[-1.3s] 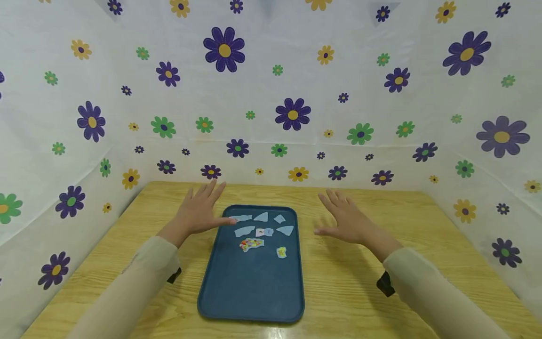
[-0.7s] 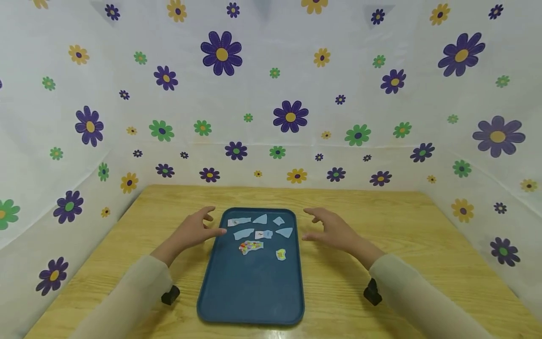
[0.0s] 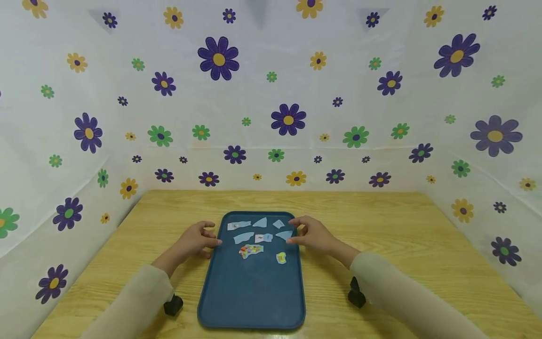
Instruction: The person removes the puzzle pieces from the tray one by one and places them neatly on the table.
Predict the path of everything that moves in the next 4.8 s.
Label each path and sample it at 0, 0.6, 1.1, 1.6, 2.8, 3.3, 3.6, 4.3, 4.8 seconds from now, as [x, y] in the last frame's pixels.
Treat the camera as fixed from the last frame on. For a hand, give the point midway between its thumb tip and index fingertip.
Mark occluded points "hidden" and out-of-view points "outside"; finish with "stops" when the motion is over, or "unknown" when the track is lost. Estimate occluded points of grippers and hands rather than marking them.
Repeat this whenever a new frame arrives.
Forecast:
light blue triangular puzzle piece: [285, 235] [285, 235] [285, 235] [286, 236] [288, 230] [297, 226] [308, 222] [316, 212] [318, 207]
right hand: [289, 230] [286, 233] [284, 235] [285, 235] [286, 230] [297, 225] [305, 222] [314, 211] [316, 207]

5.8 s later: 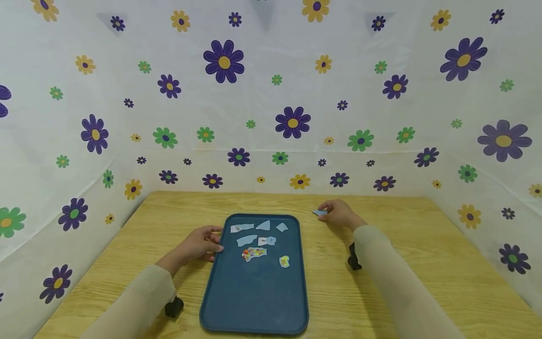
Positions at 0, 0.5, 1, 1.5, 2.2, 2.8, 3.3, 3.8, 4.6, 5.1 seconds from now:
right hand: [318, 213] [319, 213] [319, 213] [318, 210] [306, 214] [292, 219] [285, 222] [283, 225] stops

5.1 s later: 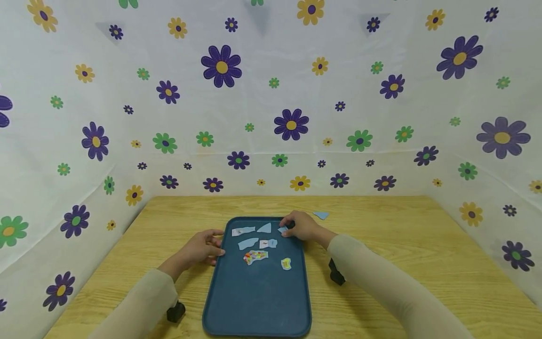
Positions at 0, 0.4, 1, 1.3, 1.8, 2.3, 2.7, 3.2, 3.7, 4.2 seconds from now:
small light blue diamond-shaped puzzle piece: [283, 230] [284, 227] [294, 223] [300, 220] [312, 220] [319, 222] stops
right hand: [282, 229] [284, 226] [293, 221] [299, 219] [310, 220] [317, 222] stops

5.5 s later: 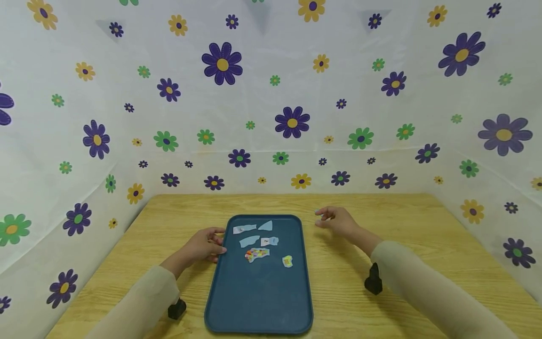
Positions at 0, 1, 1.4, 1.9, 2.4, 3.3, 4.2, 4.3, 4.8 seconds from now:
small yellow patterned puzzle piece: [288, 261] [288, 261] [288, 261] [287, 261] [288, 261] [288, 261] [296, 251] [299, 249] [313, 241]
right hand: [316, 217] [294, 247] [292, 254] [288, 258] [288, 259] [289, 259] [296, 250] [299, 248] [313, 239]

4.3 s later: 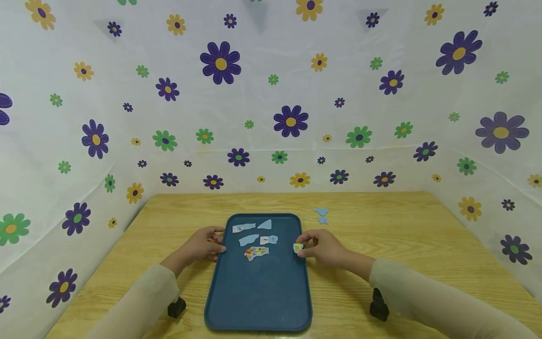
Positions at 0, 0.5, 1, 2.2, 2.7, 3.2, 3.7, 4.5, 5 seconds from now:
small yellow patterned puzzle piece: [298, 248] [312, 240] [322, 233] stops
right hand: [298, 246] [311, 237] [320, 230] [323, 229] [323, 228] [323, 228] [323, 228] [321, 222] [310, 222]

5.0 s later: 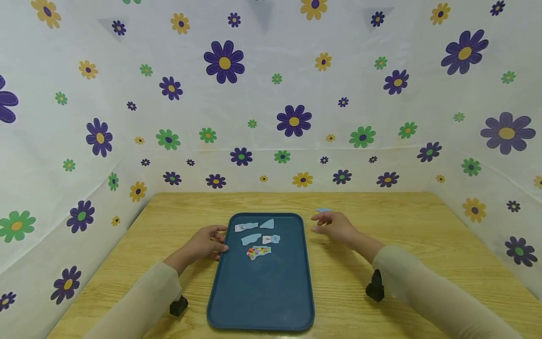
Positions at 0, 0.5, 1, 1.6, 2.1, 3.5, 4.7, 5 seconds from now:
pink and blue rectangular puzzle piece: [271, 239] [271, 239] [271, 239] [271, 239] [271, 239] [272, 239] [302, 232] [310, 234]
right hand: [312, 222] [294, 224] [281, 227] [274, 233] [272, 236] [273, 235] [302, 231] [309, 232]

